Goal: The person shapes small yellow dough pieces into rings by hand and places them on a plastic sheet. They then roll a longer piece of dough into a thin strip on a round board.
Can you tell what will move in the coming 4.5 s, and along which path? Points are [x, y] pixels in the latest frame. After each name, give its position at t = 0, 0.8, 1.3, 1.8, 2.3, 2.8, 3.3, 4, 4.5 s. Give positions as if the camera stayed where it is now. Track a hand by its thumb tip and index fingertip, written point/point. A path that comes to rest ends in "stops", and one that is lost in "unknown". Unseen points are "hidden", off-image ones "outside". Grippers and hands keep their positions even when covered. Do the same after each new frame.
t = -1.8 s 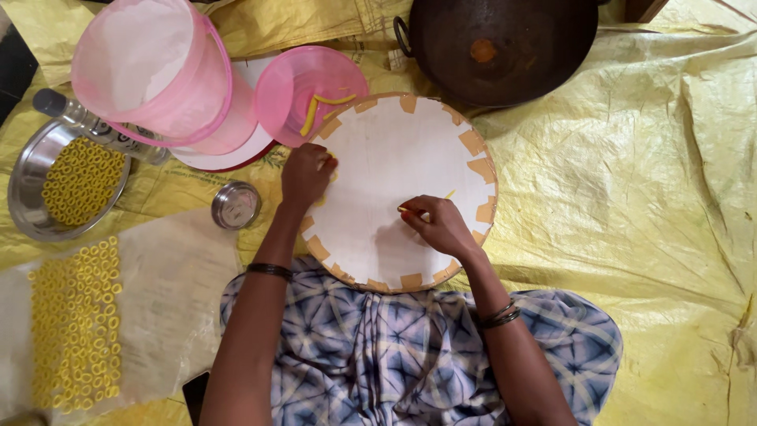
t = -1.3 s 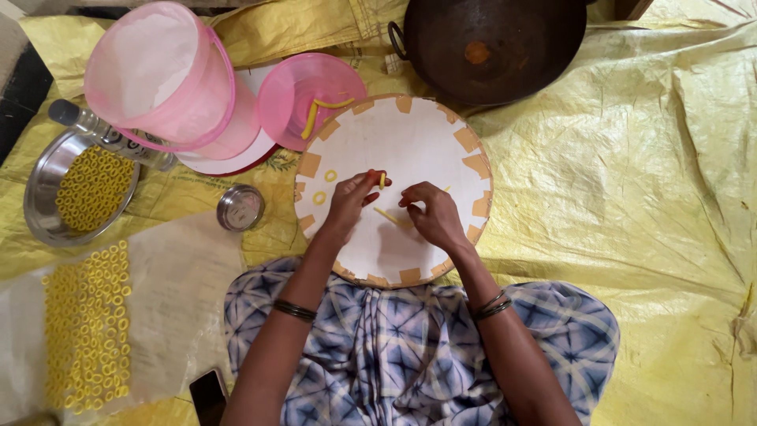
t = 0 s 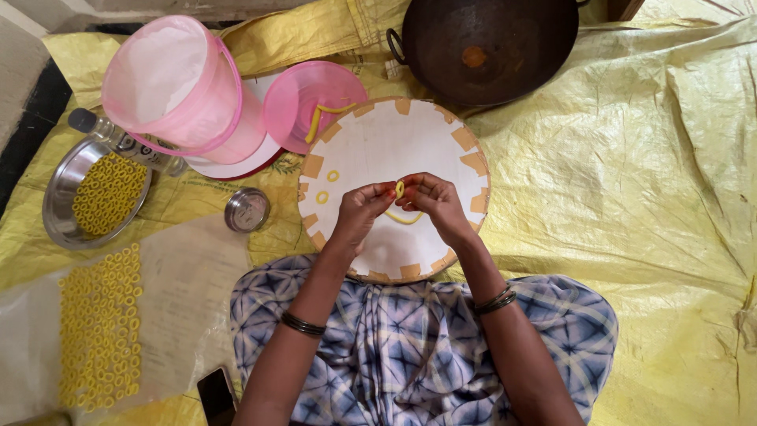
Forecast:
yellow dough ring: [400, 189] [395, 191] [396, 188] [397, 193] [382, 184] [324, 164] stops
thin yellow dough strip: [405, 221] [405, 221] [405, 221] [405, 221] [405, 221] [405, 221] [403, 218] [410, 192] [415, 187]
left hand: [390, 195]/[395, 189] [394, 198]/[392, 188] [390, 195]/[386, 187] [392, 197]/[391, 188] [383, 192]/[382, 180] [325, 176]/[327, 165] [349, 181]/[350, 170] [405, 202]/[414, 207] [405, 189]/[412, 198]
right hand: [407, 191]/[400, 184] [403, 194]/[401, 187] [404, 194]/[404, 185] [404, 194]/[402, 189] [413, 195]/[412, 189] [422, 198]/[419, 196] [409, 233]/[410, 219] [421, 195]/[422, 191] [429, 186]/[428, 179]

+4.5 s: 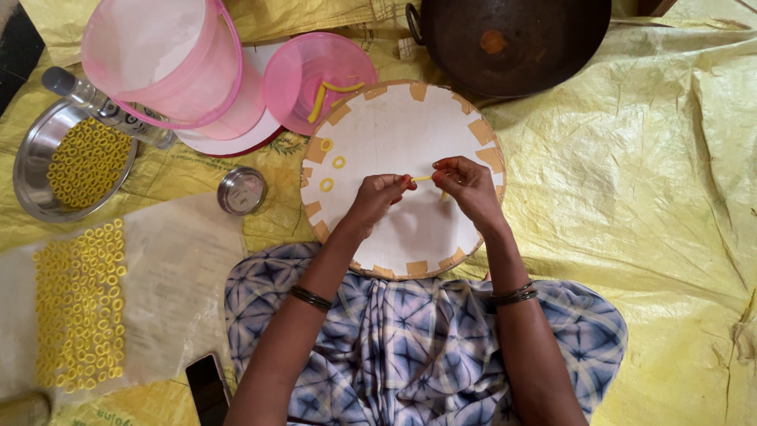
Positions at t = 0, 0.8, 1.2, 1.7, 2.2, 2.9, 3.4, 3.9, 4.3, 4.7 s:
yellow dough ring: hidden hidden hidden hidden hidden [394, 166] [394, 161] [397, 168] [402, 174] [408, 178]
thin yellow dough strip: [427, 179] [421, 168] [414, 172] [417, 175] [416, 179] [435, 197] [434, 197] [426, 182] [423, 189] hidden
left hand: [409, 177]/[416, 187] [407, 161]/[415, 156] [410, 169]/[414, 156] [412, 181]/[416, 170] [406, 183]/[407, 179] [391, 173]/[397, 163] [393, 174]/[397, 163] [395, 172]/[402, 170] [404, 180]/[403, 178] [399, 178]/[404, 182]
right hand: [436, 176]/[434, 169] [419, 180]/[415, 173] [414, 185]/[409, 182] [418, 187]/[411, 184] [418, 187]/[412, 189] [425, 177]/[418, 179] [422, 178]/[417, 179] [418, 188]/[421, 176] [421, 184]/[425, 174] [419, 177]/[409, 166]

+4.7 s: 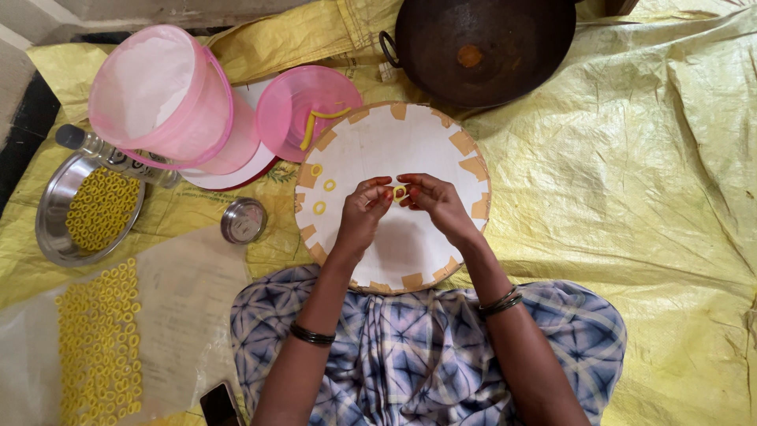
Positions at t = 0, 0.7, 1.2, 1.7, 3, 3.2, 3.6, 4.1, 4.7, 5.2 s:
yellow dough ring: [400, 193] [397, 190] [398, 190] [387, 189] [344, 168] [338, 165] stops
thin yellow dough strip: hidden hidden hidden hidden [421, 200] [419, 198] [416, 193] [415, 188] [408, 178] [403, 188]
left hand: [391, 193]/[397, 196] [393, 194]/[391, 188] [388, 194]/[390, 186] [387, 196]/[388, 188] [342, 163]/[339, 160] [333, 156]/[329, 156] [378, 177]/[382, 174] [403, 196]/[413, 201] [392, 184]/[398, 182] [396, 188]/[401, 178]
right hand: [410, 191]/[400, 181] [406, 194]/[402, 189] [408, 193]/[404, 189] [410, 194]/[405, 190] [437, 195]/[436, 190] [431, 195]/[434, 191] [421, 194]/[423, 190] [426, 186]/[426, 183] [419, 186]/[412, 187] [407, 201]/[402, 198]

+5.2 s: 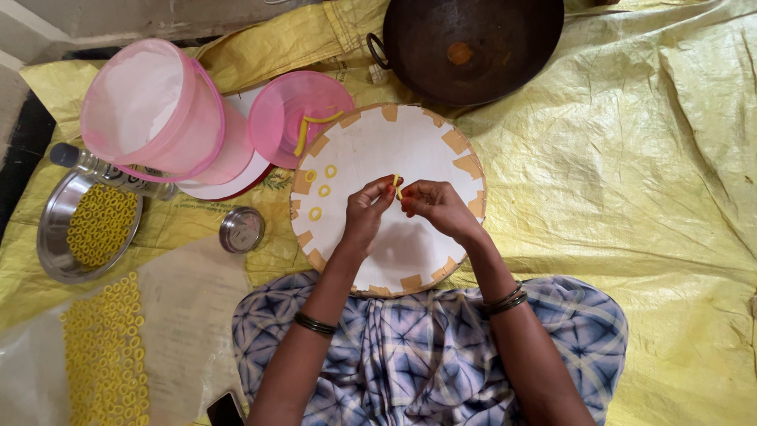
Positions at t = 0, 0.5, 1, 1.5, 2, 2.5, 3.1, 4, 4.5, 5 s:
yellow dough ring: hidden hidden [388, 188] [385, 192] [385, 185] [382, 184] [381, 186] [381, 187] [372, 194] [370, 190]
thin yellow dough strip: [399, 189] [401, 192] [412, 188] [411, 189] [410, 188] [409, 189] [411, 188] [411, 201] stops
left hand: [392, 190]/[397, 180] [399, 201]/[400, 190] [390, 193]/[391, 188] [378, 185]/[387, 187] [379, 190]/[384, 186] [368, 185]/[380, 184] [372, 186]/[380, 186] [373, 189]/[383, 185] [363, 188]/[370, 186] [357, 191]/[371, 187]
right hand: [403, 202]/[399, 200] [407, 201]/[403, 202] [414, 192]/[411, 193] stops

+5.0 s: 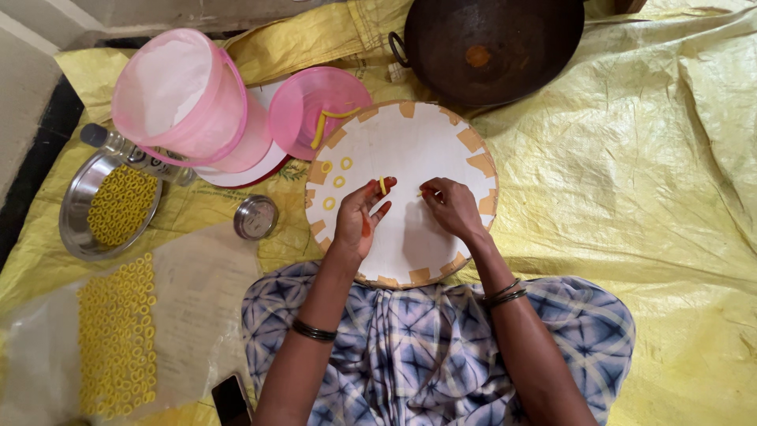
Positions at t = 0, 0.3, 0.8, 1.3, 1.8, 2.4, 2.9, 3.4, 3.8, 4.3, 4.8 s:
yellow dough ring: [383, 186] [385, 185] [415, 188] [426, 191] [448, 192] [394, 201] [300, 244] [261, 286] [245, 297] [203, 294] [189, 294]
left hand: [371, 186]/[384, 182] [384, 190]/[392, 184] [400, 209]/[408, 201] [383, 220]/[382, 210] [279, 269]/[275, 263] [215, 348]/[209, 345] [223, 344]/[210, 345] [216, 347]/[211, 355] [217, 351]/[217, 359] [227, 357]/[227, 363] [229, 357]/[230, 363]
right hand: [425, 193]/[424, 188] [425, 193]/[424, 187] [429, 177]/[407, 190] [434, 183]/[422, 178] [448, 186]/[439, 180] [401, 198]/[394, 186] [307, 239]/[301, 232] [262, 280]/[261, 278] [240, 297]/[242, 291] [197, 293]/[198, 288] [185, 289]/[186, 285]

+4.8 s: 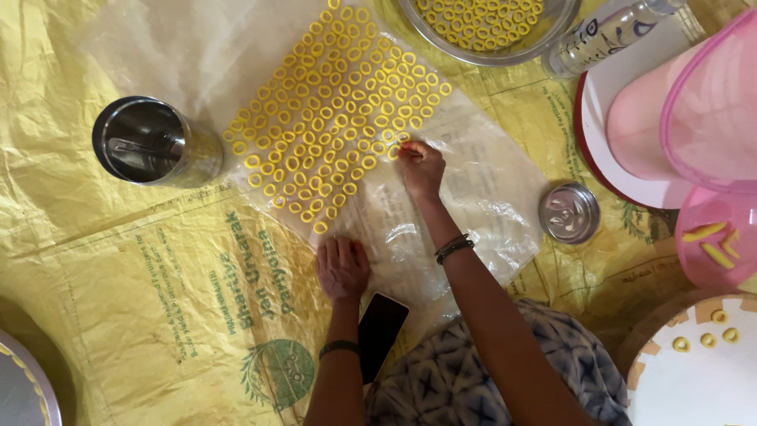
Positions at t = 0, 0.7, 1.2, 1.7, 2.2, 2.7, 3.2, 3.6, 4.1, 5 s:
yellow dough ring: [719, 316] [719, 316] [719, 316] [719, 316] [719, 316] [719, 316] [719, 316] [719, 316] [719, 316] [698, 307]
yellow dough ring: [731, 335] [731, 335] [719, 330] [709, 325] [539, 196] [375, 161] [373, 155] stops
yellow dough ring: [395, 151] hidden hidden hidden hidden [384, 139] stops
left hand: [355, 241]/[350, 246] [342, 237]/[340, 239] [323, 227]/[322, 242] [324, 225]/[321, 231] [339, 231]/[335, 236] [344, 231]/[338, 237] [345, 231]/[338, 236] [344, 229]/[338, 236] [333, 228]/[328, 230] [328, 224]/[322, 228]
right hand: [396, 140]/[399, 136] [465, 195]/[470, 184] [698, 318]/[709, 315] [703, 315]/[704, 317] [541, 192]/[548, 188] [371, 155]/[377, 150] [372, 147]/[377, 141] [382, 152]/[384, 145] [511, 184]/[513, 180] [701, 294]/[702, 296]

